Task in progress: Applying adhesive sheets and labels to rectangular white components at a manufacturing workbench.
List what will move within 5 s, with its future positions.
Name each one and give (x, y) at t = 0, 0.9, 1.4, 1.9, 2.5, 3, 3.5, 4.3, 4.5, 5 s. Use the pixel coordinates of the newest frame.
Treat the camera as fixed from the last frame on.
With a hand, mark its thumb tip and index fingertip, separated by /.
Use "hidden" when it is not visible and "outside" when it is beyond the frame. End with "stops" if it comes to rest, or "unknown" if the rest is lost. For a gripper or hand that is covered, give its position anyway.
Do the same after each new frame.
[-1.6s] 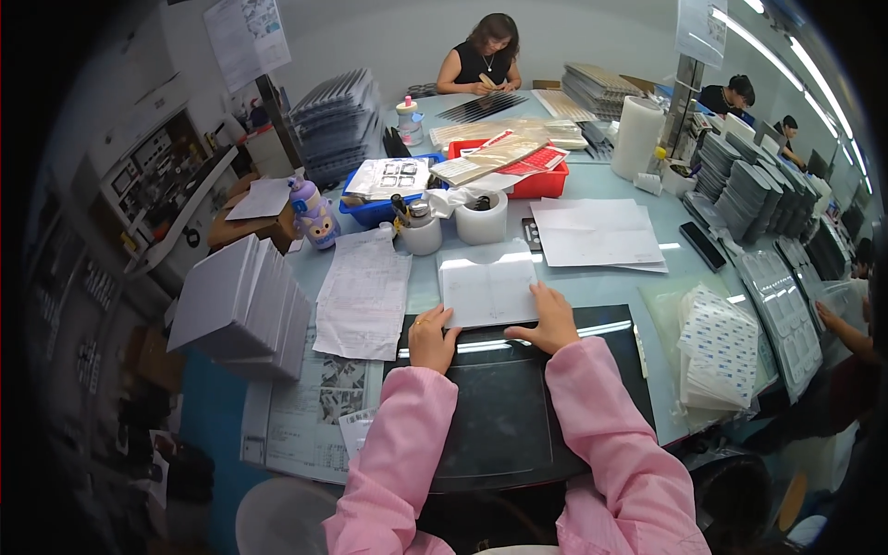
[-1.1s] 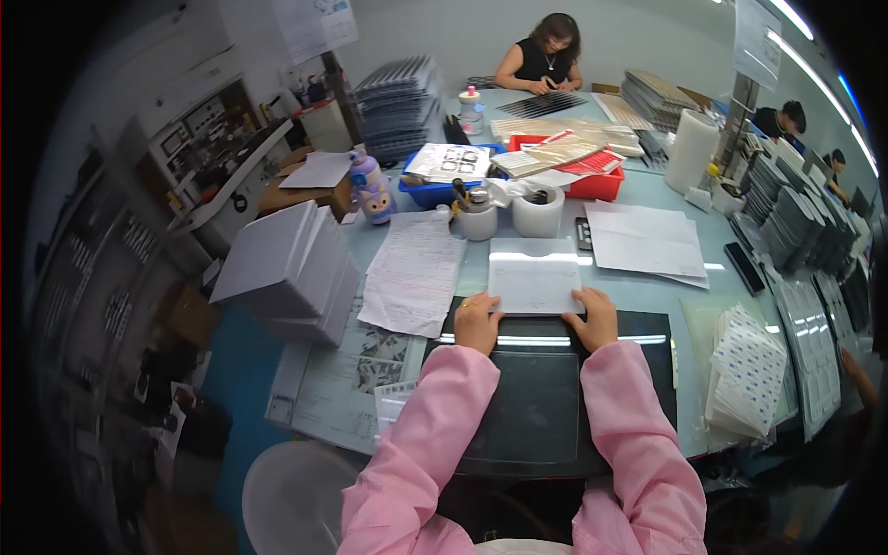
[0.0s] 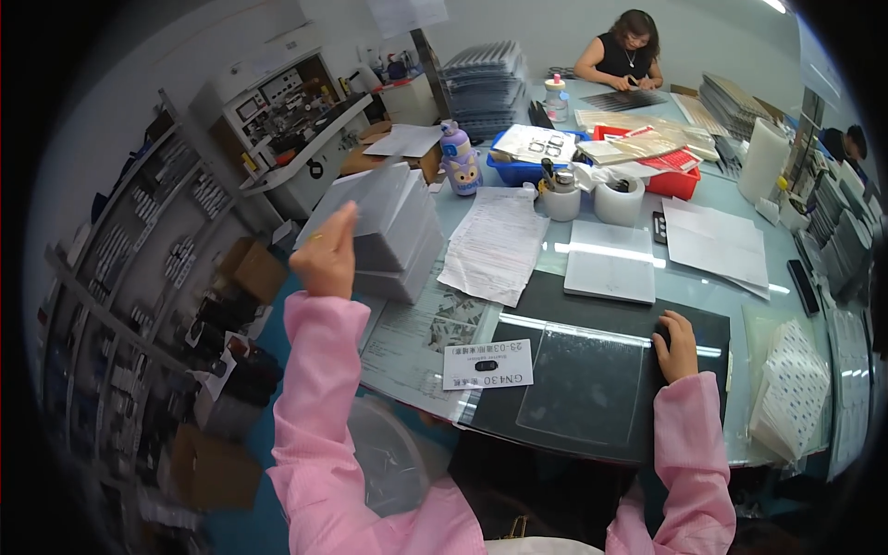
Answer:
left hand: (354, 222)/(350, 214) (390, 228)/(380, 215) (371, 222)/(370, 217) (382, 244)/(381, 228) (367, 231)/(363, 233) (374, 250)/(374, 245) (366, 225)/(369, 221) (376, 240)/(390, 225) (361, 233)/(372, 219) (375, 251)/(378, 232)

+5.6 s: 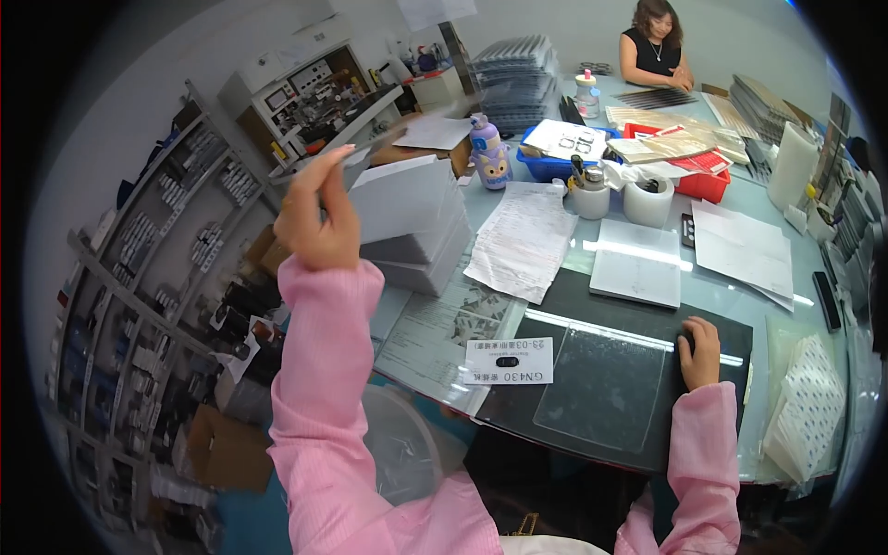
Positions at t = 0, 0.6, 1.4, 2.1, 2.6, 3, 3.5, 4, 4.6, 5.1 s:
white rectangular panel with printed grid: (375, 139) (605, 370) (608, 393) (611, 394) (609, 396) (608, 398) (605, 397) (604, 404) (598, 418) (622, 367)
left hand: (345, 167)/(350, 156) (546, 405)/(540, 392) (551, 438)/(555, 423) (556, 442)/(566, 429) (558, 446)/(565, 431) (557, 448)/(564, 431) (553, 449)/(559, 433) (550, 452)/(560, 437) (562, 451)/(568, 427) (585, 404)/(604, 382)
right hand: (686, 340)/(689, 325) (675, 333)/(660, 332) (664, 340)/(651, 343) (668, 341)/(655, 342) (668, 341)/(655, 343) (667, 341)/(654, 343) (670, 338)/(657, 342) (668, 341)/(666, 353) (656, 354)/(653, 372) (707, 318)/(676, 325)

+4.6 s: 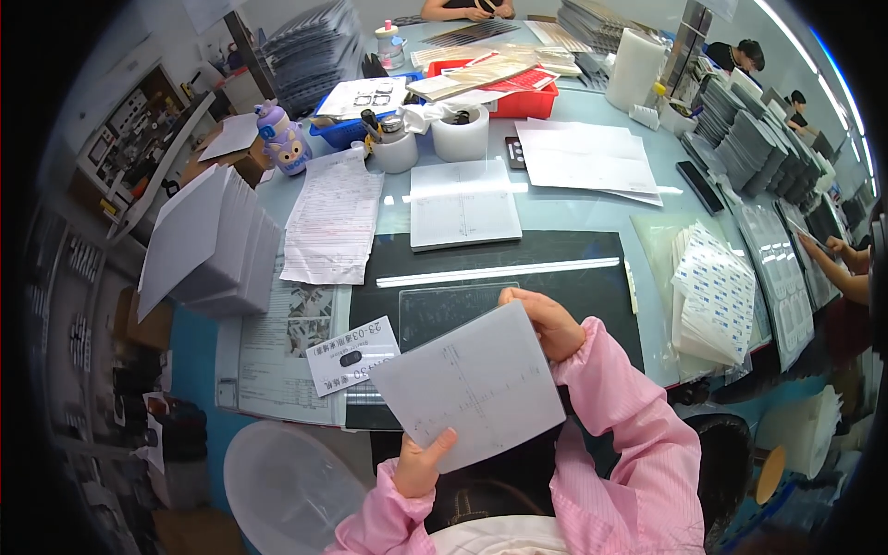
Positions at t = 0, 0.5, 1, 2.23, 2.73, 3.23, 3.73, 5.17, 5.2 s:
white rectangular panel with printed grid: (472, 387) (473, 338) (464, 389) (510, 287) (619, 296) (572, 340) (580, 332) (553, 339) (554, 340)
clear protective film: hidden (504, 241) hidden (471, 370) (317, 504) hidden hidden hidden hidden
left hand: (451, 432)/(447, 404) (444, 386)/(453, 357) (492, 339)/(490, 297) (461, 419)/(457, 422) (263, 492)/(253, 486) (449, 395)/(448, 361) (503, 393)/(505, 369) (463, 377)/(473, 362) (463, 377)/(473, 362)
right hand: (509, 301)/(513, 321) (559, 245)/(524, 263) (492, 278)/(470, 300) (522, 185)/(524, 180) (607, 192)/(595, 242) (567, 220)/(560, 273) (564, 220)/(555, 277) (528, 230)/(476, 244) (527, 230)/(476, 243)

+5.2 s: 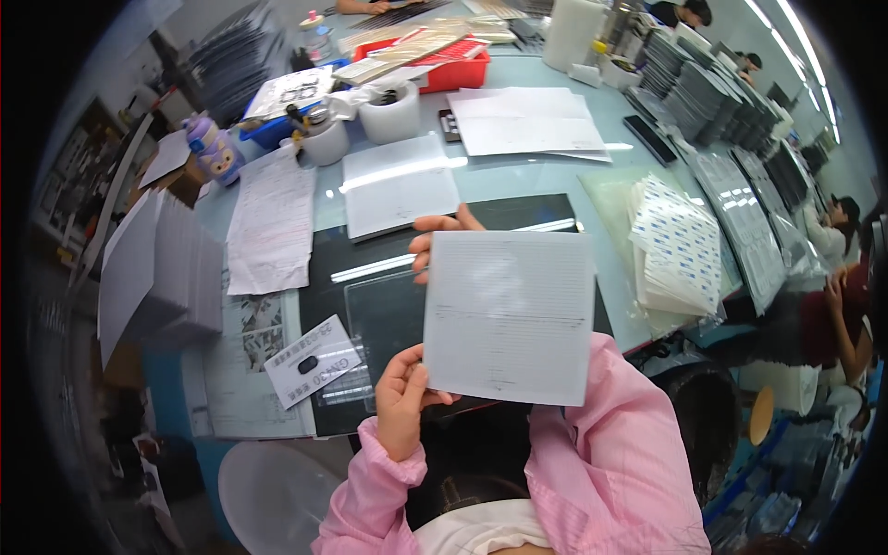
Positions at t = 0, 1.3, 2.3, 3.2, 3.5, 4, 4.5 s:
white rectangular panel with printed grid: (508, 318) (404, 344) stops
3M adhesive sheet: (677, 239) (677, 239) (674, 241) (410, 446) (398, 456) (380, 454) (493, 203)
left hand: (424, 366)/(432, 349) (406, 408)/(404, 381) (399, 409)/(400, 385) (411, 387)/(384, 335) (402, 405)/(391, 368) (338, 423)/(372, 387) (251, 420)/(268, 434)
right hand: (469, 203)/(417, 224) (456, 265)/(461, 269) (712, 238)/(717, 246) (446, 379)/(436, 380) (431, 397)/(420, 394) (433, 392)/(428, 377) (634, 193)/(629, 186)

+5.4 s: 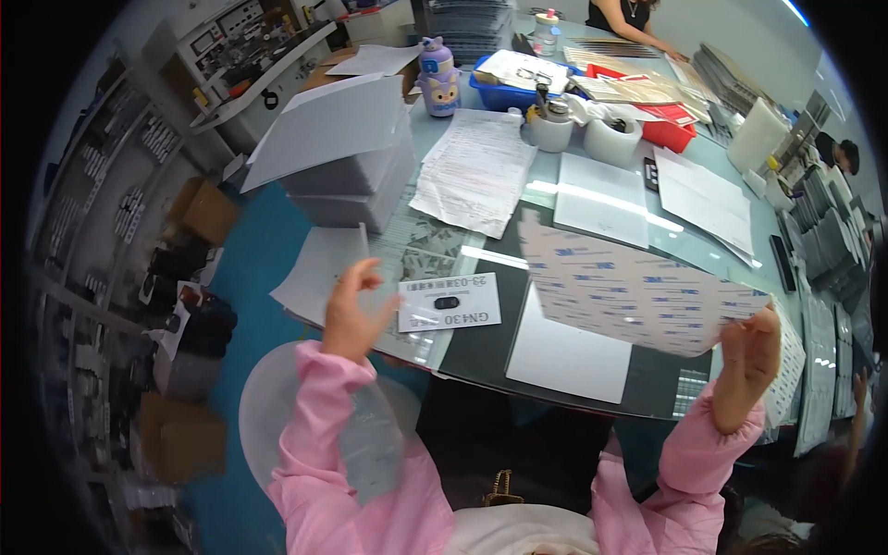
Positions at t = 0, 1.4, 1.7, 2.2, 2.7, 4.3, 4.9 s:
3M adhesive sheet: (631, 291) (614, 348) (602, 322) (583, 324) stops
left hand: (396, 305)/(370, 260) (552, 387)/(554, 323) (527, 368)/(495, 302) (497, 390)/(498, 384) (501, 392)/(503, 385) stops
right hand: (726, 329)/(738, 318) (649, 352)/(649, 304) (635, 338)/(636, 316) (619, 328)/(617, 314) (619, 333)/(616, 322) stops

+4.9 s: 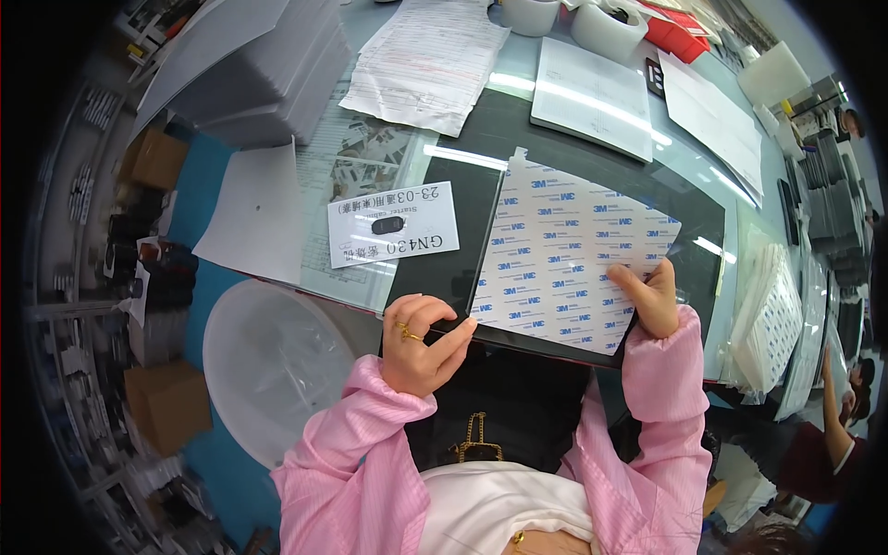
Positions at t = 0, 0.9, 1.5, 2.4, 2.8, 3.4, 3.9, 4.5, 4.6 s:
3M adhesive sheet: (570, 257) (561, 264) (550, 264) (547, 262) (569, 265) (572, 260) (570, 263) (561, 277) (561, 277)
white GN430 card: (391, 225) (391, 225) (391, 225) (391, 225) (391, 225) (419, 353) (519, 317) (598, 216) (602, 202)
left hand: (458, 334)/(472, 324) (507, 354)/(522, 340) (545, 361)/(563, 351) (559, 374)/(584, 349) (485, 294)/(484, 241) (414, 348)/(432, 332) (523, 318)/(540, 304) (588, 217)/(605, 204) (588, 204)/(603, 195)
right hand: (610, 271)/(608, 253) (603, 276)/(601, 255) (599, 275)/(597, 254) (597, 274)/(596, 253) (617, 269)/(607, 256) (622, 262)/(609, 255) (632, 250)/(636, 234) (668, 220)/(672, 209) (677, 222)/(681, 212)

